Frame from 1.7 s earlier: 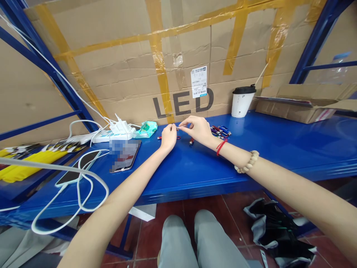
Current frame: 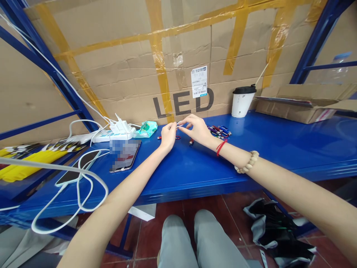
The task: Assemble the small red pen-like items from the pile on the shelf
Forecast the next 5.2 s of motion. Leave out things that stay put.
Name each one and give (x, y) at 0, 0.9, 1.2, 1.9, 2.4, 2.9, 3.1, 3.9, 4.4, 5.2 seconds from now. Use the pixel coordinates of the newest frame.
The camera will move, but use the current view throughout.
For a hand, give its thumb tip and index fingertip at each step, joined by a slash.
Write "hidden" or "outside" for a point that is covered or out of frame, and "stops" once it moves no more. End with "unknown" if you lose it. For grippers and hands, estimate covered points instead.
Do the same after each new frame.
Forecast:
right hand: (179, 128)/(179, 126) (177, 128)/(178, 128) (177, 129)/(178, 123) (176, 130)/(177, 128) (178, 126)/(179, 124) (180, 121)/(183, 130) (183, 118)/(185, 129) (181, 122)/(182, 126) (183, 123)/(182, 123) (179, 132)/(178, 135)

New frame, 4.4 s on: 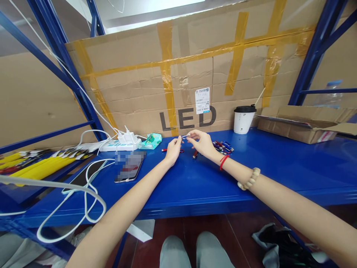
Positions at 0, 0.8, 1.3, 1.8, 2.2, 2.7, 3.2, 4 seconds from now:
left hand: (181, 135)/(183, 143) (182, 137)/(182, 145) (183, 137)/(184, 145) (182, 136)/(183, 143) (185, 137)/(190, 143) (190, 141)/(190, 143) (179, 136)/(180, 138) (188, 140)/(188, 145)
right hand: (187, 138)/(186, 137) (183, 145)/(182, 148) (186, 145)/(185, 149) (186, 139)/(189, 146) (190, 134)/(190, 141) (190, 132)/(195, 141) (201, 142)/(201, 147) (185, 135)/(187, 140)

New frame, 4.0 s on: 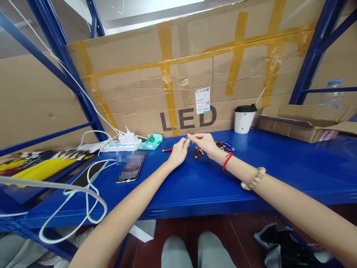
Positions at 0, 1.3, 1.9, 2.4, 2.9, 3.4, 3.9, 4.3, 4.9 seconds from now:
red pen barrel: (171, 150) (171, 150) (171, 150) (178, 150) (178, 150) (179, 144) (182, 140) stops
small silver pen piece: (187, 138) (188, 151) (190, 152) hidden hidden hidden hidden hidden hidden
small blue and silver pen tip: hidden hidden hidden hidden (191, 150) (184, 152) (187, 137) (186, 138) (183, 137)
left hand: (189, 140)/(189, 145) (187, 151)/(189, 150) (189, 148)/(188, 144) (176, 149)/(176, 141) (174, 150)/(172, 148) (178, 145)/(178, 144) (182, 139)/(184, 142) (183, 138)/(184, 142) (181, 135)/(181, 143)
right hand: (186, 135)/(188, 141) (190, 139)/(189, 142) (191, 144)/(187, 143) (184, 149)/(182, 146) (194, 150)/(190, 150) (186, 152)/(182, 152) (190, 138)/(188, 137) (186, 141)/(184, 139) (186, 138)/(183, 139)

